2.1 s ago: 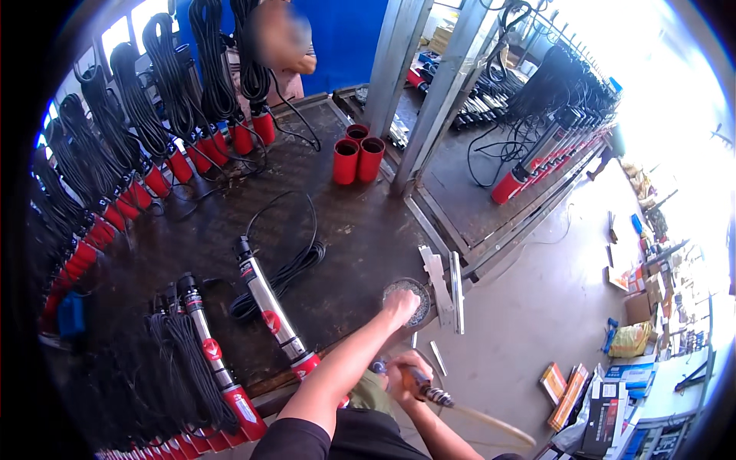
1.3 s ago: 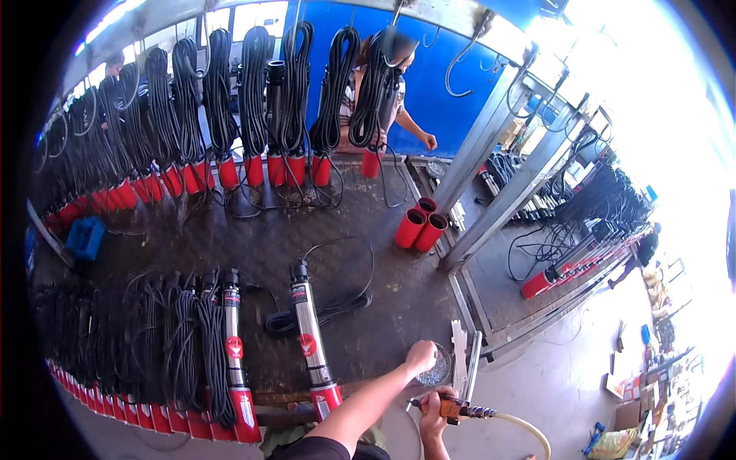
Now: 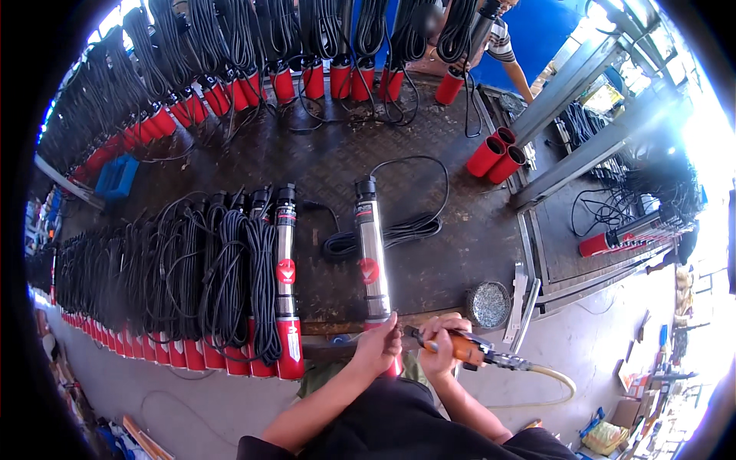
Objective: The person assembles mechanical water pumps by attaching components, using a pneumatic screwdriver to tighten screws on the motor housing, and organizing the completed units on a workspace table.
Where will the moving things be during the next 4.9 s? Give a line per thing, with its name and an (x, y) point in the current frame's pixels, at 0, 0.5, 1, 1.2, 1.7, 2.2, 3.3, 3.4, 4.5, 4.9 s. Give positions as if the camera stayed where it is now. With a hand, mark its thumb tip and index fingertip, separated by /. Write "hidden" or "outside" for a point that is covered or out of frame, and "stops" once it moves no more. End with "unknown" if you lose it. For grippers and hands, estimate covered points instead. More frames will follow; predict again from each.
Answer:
steel and red water pump with black cable: (374, 276) (375, 273) (375, 276) (374, 275) (368, 291) (371, 277) (371, 277) (371, 277) (371, 277) (372, 289)
orange pneumatic screwdriver: (462, 347) (437, 313) (427, 317) (429, 312) (472, 353) (494, 390) (473, 289) (464, 281) (416, 228) (415, 208)
left hand: (390, 316)/(395, 326) (363, 312)/(372, 315) (351, 293)/(355, 294) (373, 285)/(372, 278) (381, 313)/(356, 293) (488, 309)/(485, 312) (383, 266)/(392, 267) (379, 264)/(389, 265) (375, 221)/(382, 229) (373, 224)/(380, 223)
right hand: (440, 332)/(446, 326) (416, 303)/(423, 296) (405, 309)/(408, 305) (409, 304)/(413, 300) (457, 338)/(466, 332) (483, 371)/(485, 369) (452, 271)/(455, 259) (443, 264)/(443, 254) (398, 216)/(401, 206) (396, 201)/(399, 192)

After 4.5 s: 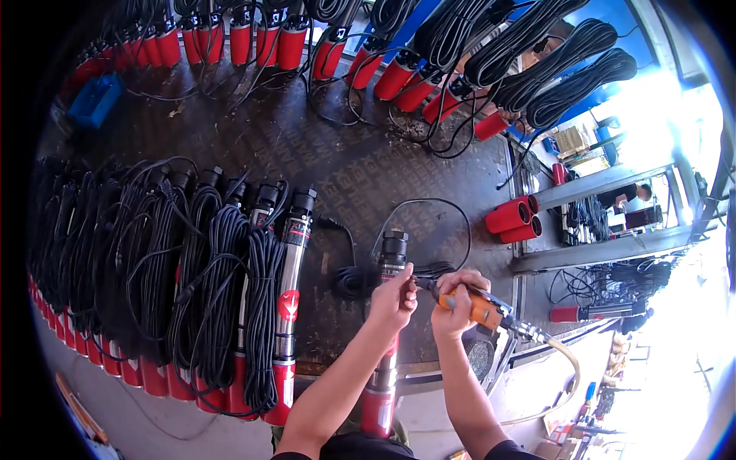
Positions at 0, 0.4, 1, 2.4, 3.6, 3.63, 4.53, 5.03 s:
steel and red water pump with black cable: (386, 345) (386, 339) (390, 332) (393, 327) (343, 331) (344, 331) (372, 346) (383, 362)
orange pneumatic screwdriver: (478, 308) (467, 276) (467, 264) (471, 261) (430, 353) stops
left hand: (406, 266)/(411, 278) (398, 267)/(407, 268) (368, 271)/(372, 272) (410, 291)/(415, 295) (358, 364)/(327, 337) (357, 363)/(325, 336) (376, 370)/(361, 355) (358, 349)/(350, 365)
right hand: (458, 288)/(465, 278) (446, 260)/(452, 252) (445, 250)/(449, 243) (448, 249)/(453, 242) (376, 323)/(361, 333) (373, 320)/(360, 329) (373, 434)/(370, 410) (495, 363)/(495, 364)

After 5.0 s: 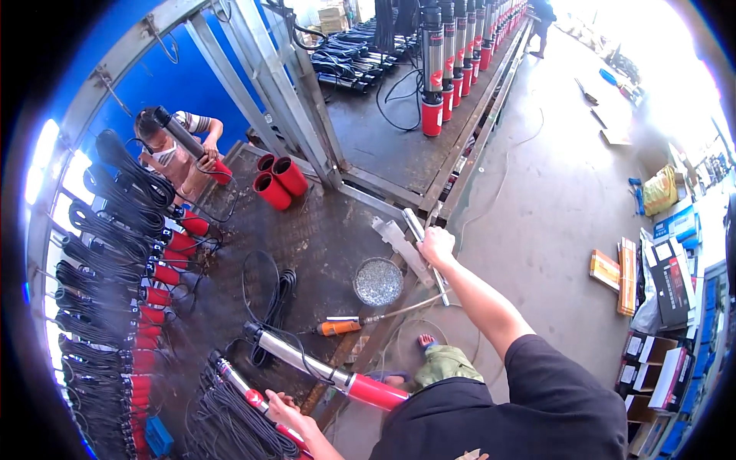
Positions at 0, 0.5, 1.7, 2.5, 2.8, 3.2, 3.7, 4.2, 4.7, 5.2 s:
steel and red water pump with black cable: (322, 370) (322, 370) (322, 370) (289, 367) (303, 358) (308, 355) (311, 354) (320, 354) (328, 359) (326, 357)
long metal cable guard strip: (423, 244) (408, 232) (355, 332) (315, 341) (253, 311) (260, 318) (298, 346) (299, 347) (310, 353) (309, 352)
left hand: (266, 391)/(283, 398) (340, 376)/(329, 370) (279, 307)/(276, 315) (223, 310)/(232, 310) (236, 305)/(244, 304) (240, 305)/(248, 307) (241, 305)/(248, 307) (281, 333)/(278, 344) stops
right hand: (424, 242)/(430, 239) (410, 231)/(414, 232) (368, 356)/(379, 348) (320, 366)/(327, 361) (268, 332)/(271, 322) (275, 331)/(279, 320) (309, 359)/(301, 344) (306, 361)/(294, 345) (404, 276)/(403, 265) (330, 297)/(329, 294)

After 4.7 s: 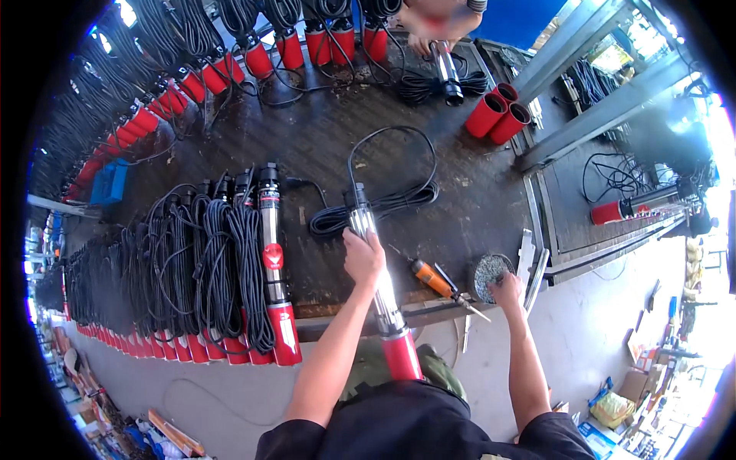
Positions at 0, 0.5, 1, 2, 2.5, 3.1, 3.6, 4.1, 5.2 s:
steel and red water pump with black cable: (379, 287) (382, 286) (382, 287) (379, 288) (380, 286) (381, 284) (382, 283) (366, 267) (382, 285)
orange pneumatic screwdriver: (432, 278) (432, 278) (432, 278) (432, 278) (432, 278) (432, 278) (432, 279) (435, 223) (400, 184)
long metal cable guard strip: (377, 270) (378, 269) (382, 263) (379, 264) (377, 263) (377, 265) (378, 263) (360, 225) (380, 256)
left hand: (371, 231)/(349, 229) (372, 230)/(349, 228) (381, 229)/(352, 215) (376, 229)/(351, 212) (374, 227)/(350, 214) (372, 227)/(349, 214) (367, 229)/(346, 211) (377, 229)/(350, 211) (375, 231)/(352, 214)
right hand: (493, 285)/(500, 277) (458, 252)/(457, 247) (362, 211)/(360, 203) (372, 207)/(372, 205) (370, 214)/(367, 209) (371, 210)/(372, 203) (434, 267)/(420, 273) (432, 206)/(417, 204) (384, 180)/(384, 174)

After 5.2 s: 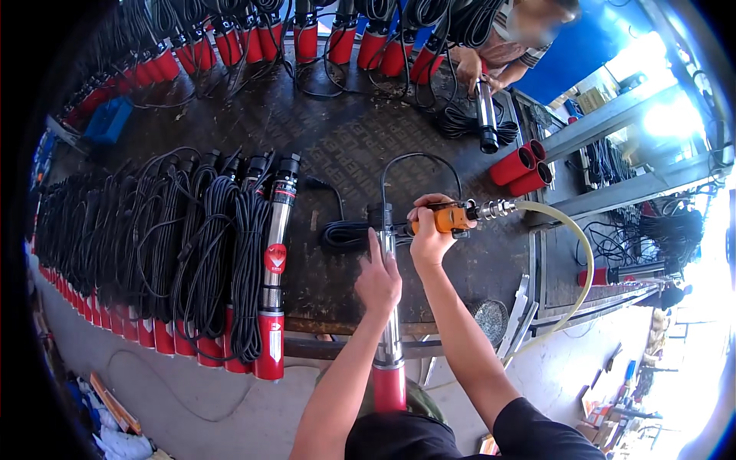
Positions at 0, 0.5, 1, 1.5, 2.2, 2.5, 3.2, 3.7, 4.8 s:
orange pneumatic screwdriver: (446, 219) (448, 220) (440, 222) (443, 222) (443, 224) (435, 222) (436, 213) (433, 214) (535, 400)
long metal cable guard strip: (390, 282) (390, 284) (391, 285) (394, 284) (395, 283) (397, 283) (399, 269) (401, 265) (392, 292)
left hand: (390, 256)/(370, 232) (392, 256)/(371, 232) (393, 256)/(372, 232) (394, 256)/(373, 232) (397, 256)/(376, 230) (400, 256)/(379, 231) (405, 255)/(368, 240) (405, 255)/(371, 241) (471, 297)/(470, 287)
right hand: (422, 208)/(424, 202) (422, 208)/(424, 204) (418, 211)/(419, 207) (420, 210)/(423, 207) (420, 212)/(425, 193) (411, 212)/(415, 198) (410, 207)/(410, 204) (408, 210)/(408, 204) (528, 374)/(540, 367)

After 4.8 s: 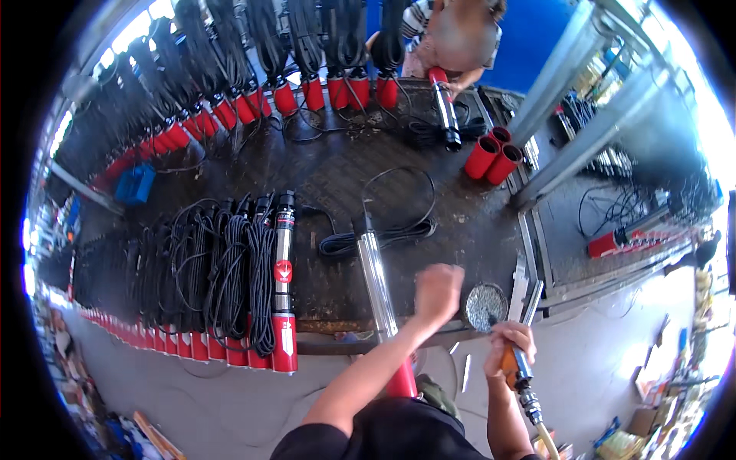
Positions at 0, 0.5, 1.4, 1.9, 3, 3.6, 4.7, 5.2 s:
steel and red water pump with black cable: (381, 299) (381, 299) (381, 299) (381, 299) (386, 304) (385, 303) (375, 314) (376, 309)
orange pneumatic screwdriver: (515, 366) (540, 404) (520, 381) (476, 380) (428, 346) (430, 322) (456, 354) (431, 334)
left hand: (451, 280)/(448, 272) (483, 302)/(479, 302) (428, 328)/(440, 325) (397, 345)/(410, 347) (404, 332)/(393, 342) (405, 330)/(391, 340) (383, 342)/(388, 347) (383, 332)/(389, 336)
right hand: (499, 338)/(510, 329) (534, 380)/(542, 378) (503, 367)/(513, 357) (451, 369)/(458, 357) (406, 338)/(409, 331) (407, 319)/(408, 315) (437, 344)/(443, 334) (411, 327)/(415, 318)

